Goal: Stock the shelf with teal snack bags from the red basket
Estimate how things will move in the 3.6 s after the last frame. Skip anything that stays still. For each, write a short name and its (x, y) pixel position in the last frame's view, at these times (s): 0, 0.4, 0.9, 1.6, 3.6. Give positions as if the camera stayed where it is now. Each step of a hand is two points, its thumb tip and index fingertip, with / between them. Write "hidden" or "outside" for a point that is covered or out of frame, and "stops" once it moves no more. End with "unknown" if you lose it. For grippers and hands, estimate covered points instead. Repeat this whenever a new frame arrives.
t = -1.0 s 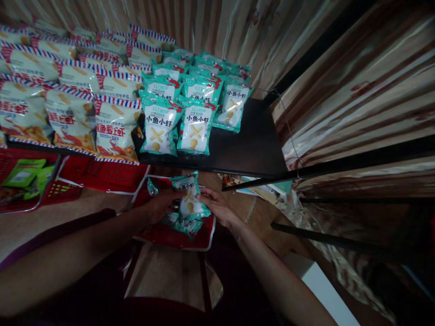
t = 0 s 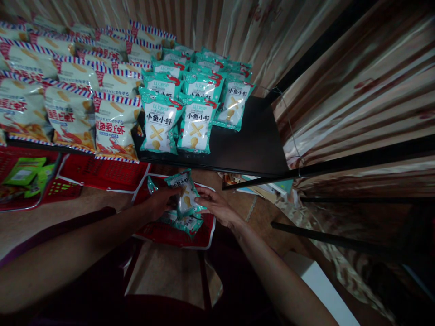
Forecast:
teal snack bag: (186, 194) (186, 193) (187, 194) (185, 193) (185, 203)
right hand: (194, 200)/(193, 191) (194, 200)/(194, 192) (195, 199)/(194, 192) (191, 199)/(196, 201) (205, 185)/(205, 185)

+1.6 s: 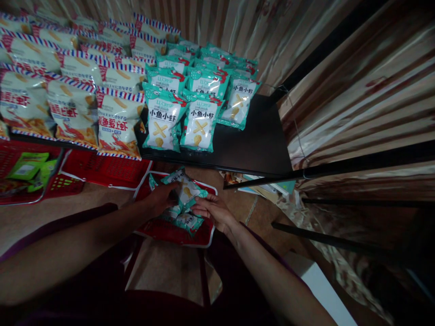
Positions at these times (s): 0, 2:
teal snack bag: (186, 191) (187, 201)
left hand: (182, 183)/(181, 185) (192, 190)/(194, 189)
right hand: (193, 198)/(198, 199) (208, 183)/(207, 183)

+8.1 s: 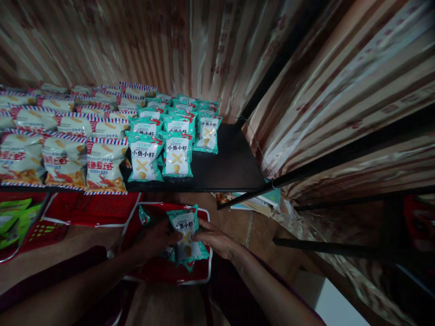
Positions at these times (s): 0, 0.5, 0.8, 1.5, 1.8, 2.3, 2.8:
teal snack bag: (187, 234) (211, 210) (231, 166) (211, 140) stops
left hand: (184, 235)/(185, 223) (203, 213)/(198, 197) (215, 182)/(210, 166) (214, 174)/(210, 157) (214, 175)/(211, 158) (212, 176)/(211, 160) (211, 179)/(212, 162)
right hand: (194, 241)/(186, 225) (211, 228)/(207, 209) (225, 178)/(229, 167) (212, 149)/(216, 142) stops

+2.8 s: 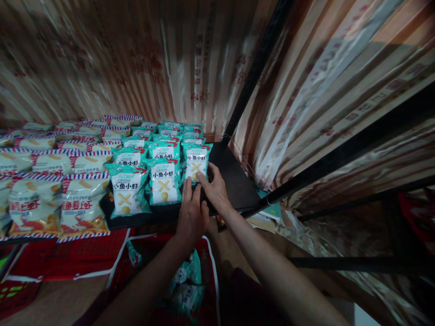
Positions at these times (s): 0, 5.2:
left hand: (202, 203)/(201, 184) (184, 287)/(191, 271)
right hand: (199, 173)/(205, 163) (197, 253)/(194, 257)

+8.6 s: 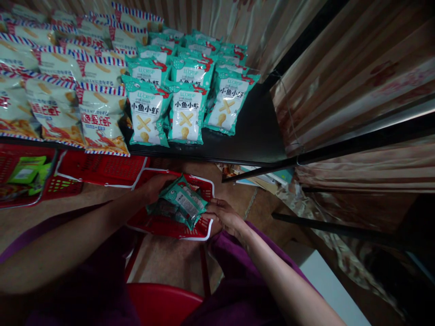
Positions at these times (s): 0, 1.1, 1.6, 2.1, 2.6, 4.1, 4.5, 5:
teal snack bag: (185, 202) (187, 193) (185, 192) (189, 205) (192, 214) (185, 190) (187, 188) (189, 184)
left hand: (180, 178)/(182, 183) (176, 176)/(179, 178) (183, 184)/(180, 183) (190, 195)/(188, 190) (186, 186)/(186, 191) (185, 190)/(184, 192) (188, 189)/(186, 191) (190, 187)/(192, 189)
right hand: (203, 207)/(208, 209) (202, 207)/(211, 206) (198, 209)/(200, 207) (203, 191)/(204, 193) (202, 192)/(202, 196) (198, 198)/(198, 198) (194, 205)/(196, 199) (195, 203)/(196, 196)

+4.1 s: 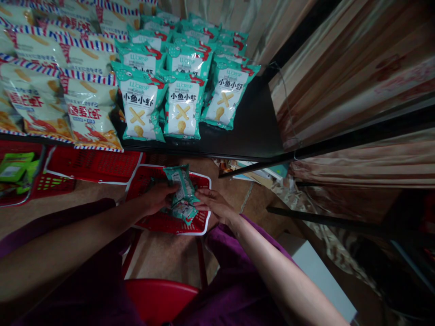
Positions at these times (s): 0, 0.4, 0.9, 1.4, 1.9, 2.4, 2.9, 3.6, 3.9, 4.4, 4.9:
teal snack bag: (182, 186) (184, 184) (186, 180) (185, 179) (185, 180) (186, 181) (184, 180) (190, 183) (191, 182) (185, 185) (185, 187)
left hand: (182, 186)/(181, 188) (185, 185)/(183, 187) (187, 183)/(189, 185) (190, 190)/(190, 189) (191, 188)/(189, 187) (189, 187)/(188, 187) (192, 191)/(187, 191) (185, 184)/(184, 189) (177, 175)/(177, 179) (175, 174)/(172, 173) (172, 173)/(169, 171)
right hand: (195, 194)/(196, 194) (191, 201)/(194, 195) (192, 199)/(194, 192) (190, 197)/(193, 190) (189, 199)/(195, 185) (190, 198)/(193, 183) (190, 198)/(191, 181) (194, 188)/(191, 189) (197, 186)/(196, 184) (193, 193)/(196, 189) (189, 196)/(191, 190)

